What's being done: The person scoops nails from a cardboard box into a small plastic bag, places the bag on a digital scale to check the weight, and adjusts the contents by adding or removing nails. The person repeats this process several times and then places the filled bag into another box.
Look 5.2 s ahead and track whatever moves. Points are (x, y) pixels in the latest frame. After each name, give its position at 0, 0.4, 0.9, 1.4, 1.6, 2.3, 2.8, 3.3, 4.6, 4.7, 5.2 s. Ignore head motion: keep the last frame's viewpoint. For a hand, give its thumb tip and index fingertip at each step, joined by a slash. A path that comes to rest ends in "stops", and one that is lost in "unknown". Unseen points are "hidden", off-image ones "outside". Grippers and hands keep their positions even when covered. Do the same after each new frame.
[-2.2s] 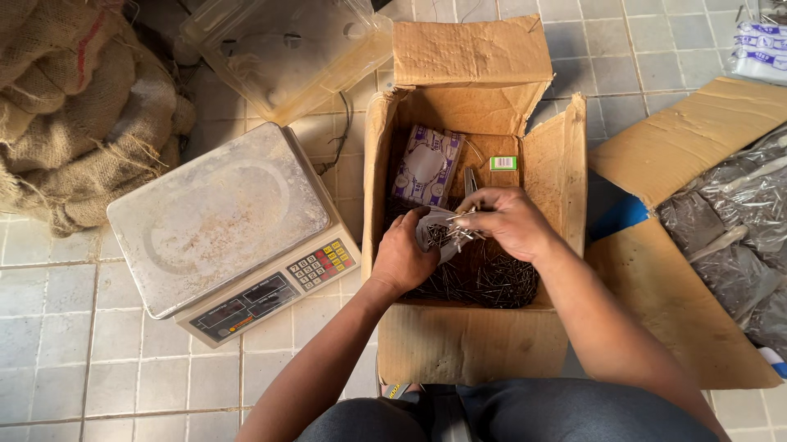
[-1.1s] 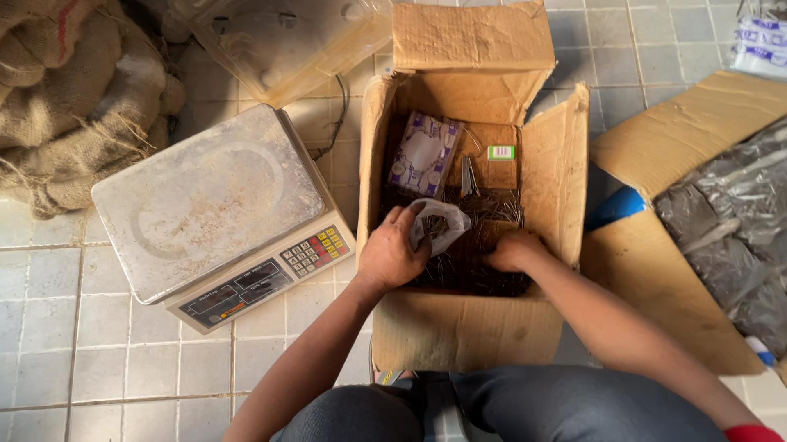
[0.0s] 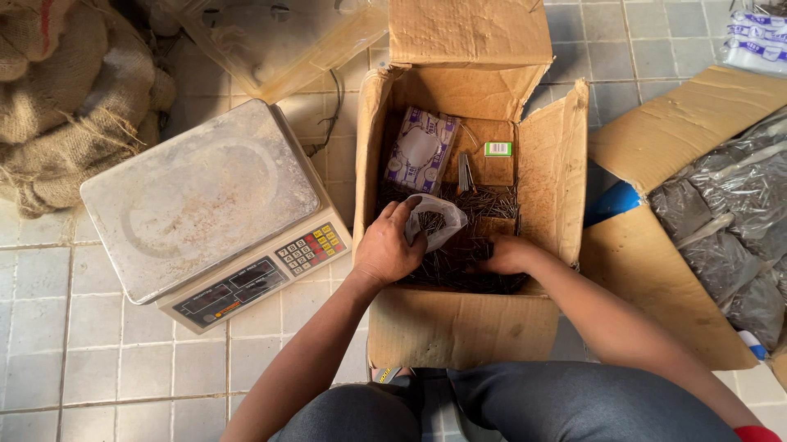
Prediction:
small clear plastic bag: (435, 222) (435, 222) (433, 221) (434, 219) (434, 219) (433, 219) (420, 220) (431, 221) (423, 206) stops
handful of nails: hidden hidden hidden (475, 240) (479, 235) (482, 206) hidden hidden hidden hidden hidden
left hand: (422, 234)/(420, 199) (421, 234)/(420, 199) (421, 233)/(418, 199) (419, 229)/(418, 195) (418, 228)/(419, 195) (420, 233)/(422, 194) (423, 236)/(419, 193) (418, 225)/(415, 195) (400, 205)/(405, 184) (400, 218)/(405, 199) (396, 208)/(401, 188)
right hand: (469, 267)/(488, 240) (473, 279)/(487, 245) (459, 261)/(453, 239) (470, 248)/(464, 233) (478, 242)/(473, 231) (489, 208)/(484, 196) (433, 226)/(417, 218) (455, 206)/(448, 200) (435, 202)/(441, 204) (432, 206)/(438, 209) (463, 234)/(460, 213)

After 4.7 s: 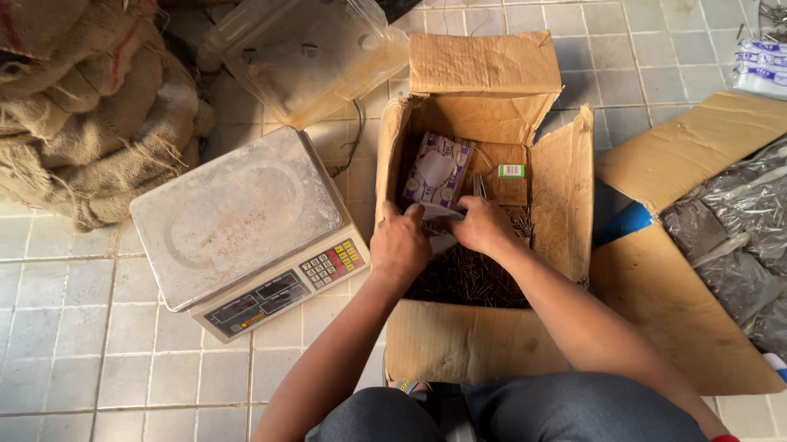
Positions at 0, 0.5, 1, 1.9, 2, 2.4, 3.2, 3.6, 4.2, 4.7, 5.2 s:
small clear plastic bag: (439, 226) (437, 225) (440, 227) (441, 227) (441, 227) (439, 228) (442, 226) (437, 204) (286, 169) (212, 205) (201, 221)
handful of nails: hidden hidden hidden (485, 252) (491, 248) (468, 224) hidden hidden hidden hidden hidden
left hand: (416, 233)/(420, 215) (412, 224)/(417, 206) (421, 234)/(425, 212) (428, 235)/(424, 210) (429, 235)/(423, 210) (432, 244)/(424, 207) (425, 236)/(426, 211) (419, 187)/(430, 163) (230, 127)/(250, 100) (151, 188)/(164, 163) (167, 218)/(171, 193)
right hand: (446, 222)/(452, 225) (476, 251)/(474, 231) (461, 274)/(457, 257) (492, 259)/(486, 250) (497, 254)/(492, 244) (481, 236)/(472, 221) (455, 221)/(457, 232) (469, 184)/(472, 200) (315, 128)/(329, 133) (232, 153)/(242, 164) (210, 197)/(238, 204)

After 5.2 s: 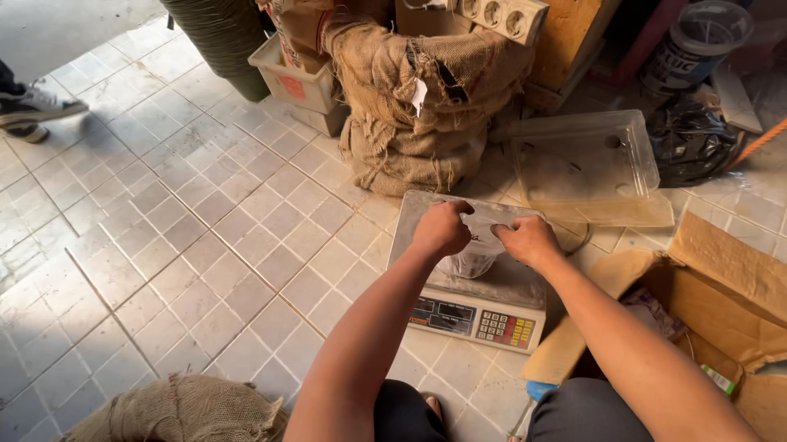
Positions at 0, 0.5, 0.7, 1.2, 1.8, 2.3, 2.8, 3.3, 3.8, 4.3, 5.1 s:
small clear plastic bag: (477, 241) (478, 248) (476, 251) (477, 249) (477, 249) (498, 248) (688, 313) (699, 393) (657, 406) (665, 414) (665, 413)
left hand: (462, 225)/(471, 212) (472, 234)/(478, 227) (479, 234)/(484, 226) (477, 237)/(481, 225) (477, 236)/(481, 229) (483, 235)/(489, 232) (679, 279)/(690, 277) (680, 368)/(677, 366) (634, 378)/(636, 378) (645, 390)/(655, 390) (649, 385)/(662, 384)
right hand: (499, 232)/(510, 248) (491, 238)/(503, 248) (489, 243)/(499, 243) (493, 238)/(503, 231) (494, 240)/(504, 234) (527, 240)/(527, 249) (743, 315)/(726, 312) (747, 413)/(735, 403) (695, 439)/(686, 430) outside outside

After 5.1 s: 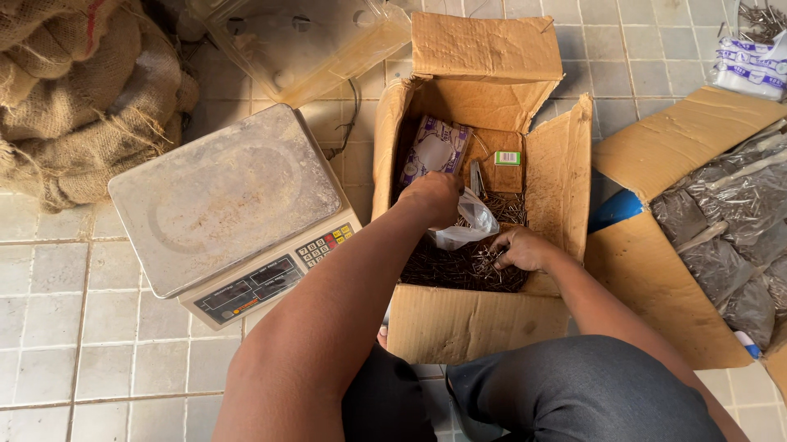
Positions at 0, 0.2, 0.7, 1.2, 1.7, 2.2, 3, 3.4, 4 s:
handful of nails: (494, 259) (501, 253) (502, 213) (466, 189) hidden hidden hidden hidden hidden
handful of nails: hidden hidden hidden hidden hidden hidden (489, 251) (510, 237) (499, 208)
left hand: (445, 209)/(457, 198) (450, 210)/(460, 188) (449, 208)/(465, 184) (450, 206)/(460, 187) (453, 205)/(462, 190) (446, 211)/(440, 206) (451, 196)/(467, 187) (455, 205)/(474, 180) (454, 202)/(476, 180)
right hand: (496, 264)/(492, 253) (507, 259)/(504, 245) (504, 222)/(498, 205) (460, 208)/(454, 198) (501, 235)/(501, 224) (456, 275)/(458, 258) (492, 249)/(489, 244) (511, 237)/(510, 232) (507, 201)/(503, 196)

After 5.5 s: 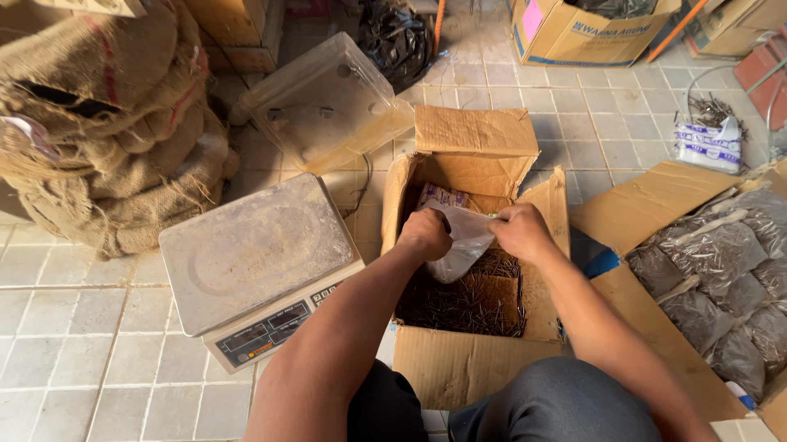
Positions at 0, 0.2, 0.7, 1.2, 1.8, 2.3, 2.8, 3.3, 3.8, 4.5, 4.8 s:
small clear plastic bag: (459, 243) (460, 227) (470, 195) (432, 139) (231, 207) (223, 233) (220, 231) (232, 243) stops
left hand: (443, 236)/(446, 233) (442, 213)/(445, 214) (452, 156)/(447, 158) (384, 79)/(398, 87) (173, 189)/(188, 183) (172, 221)/(186, 216) (174, 224)/(184, 211) (200, 240)/(208, 227) (217, 234)/(218, 230) (214, 238)/(176, 196) (214, 237)/(180, 202)
right hand: (491, 225)/(490, 230) (494, 213)/(494, 220) (521, 149)/(522, 158) (490, 63)/(490, 74) (260, 140)/(264, 150) (241, 179)/(247, 188) (227, 181)/(244, 186) (294, 281)/(285, 212) (287, 275)/(275, 222) stops

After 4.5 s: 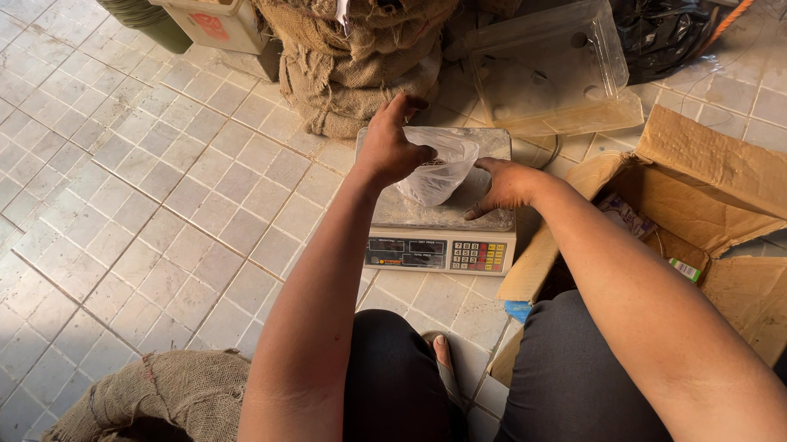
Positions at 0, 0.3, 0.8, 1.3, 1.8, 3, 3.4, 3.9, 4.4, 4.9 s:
small clear plastic bag: (437, 166) (438, 166) (438, 164) (437, 164) (446, 154) (694, 291) (707, 315) (657, 299) (661, 304) (662, 302)
left hand: (435, 154)/(425, 104) (433, 154)/(422, 111) (422, 150)/(403, 121) (422, 151)/(401, 128) (420, 120)/(423, 119) (689, 260)/(675, 250) (679, 282)/(666, 276) (643, 284)/(631, 278) (649, 292)/(640, 287) (670, 270)/(655, 269)
right hand: (463, 218)/(474, 165) (467, 217)/(474, 165) (459, 209)/(465, 158) (453, 210)/(462, 162) (486, 148)/(482, 152) (726, 314)/(715, 318) outside/(777, 323) (641, 291)/(642, 287) (636, 289)/(634, 294) (694, 305)/(682, 300)

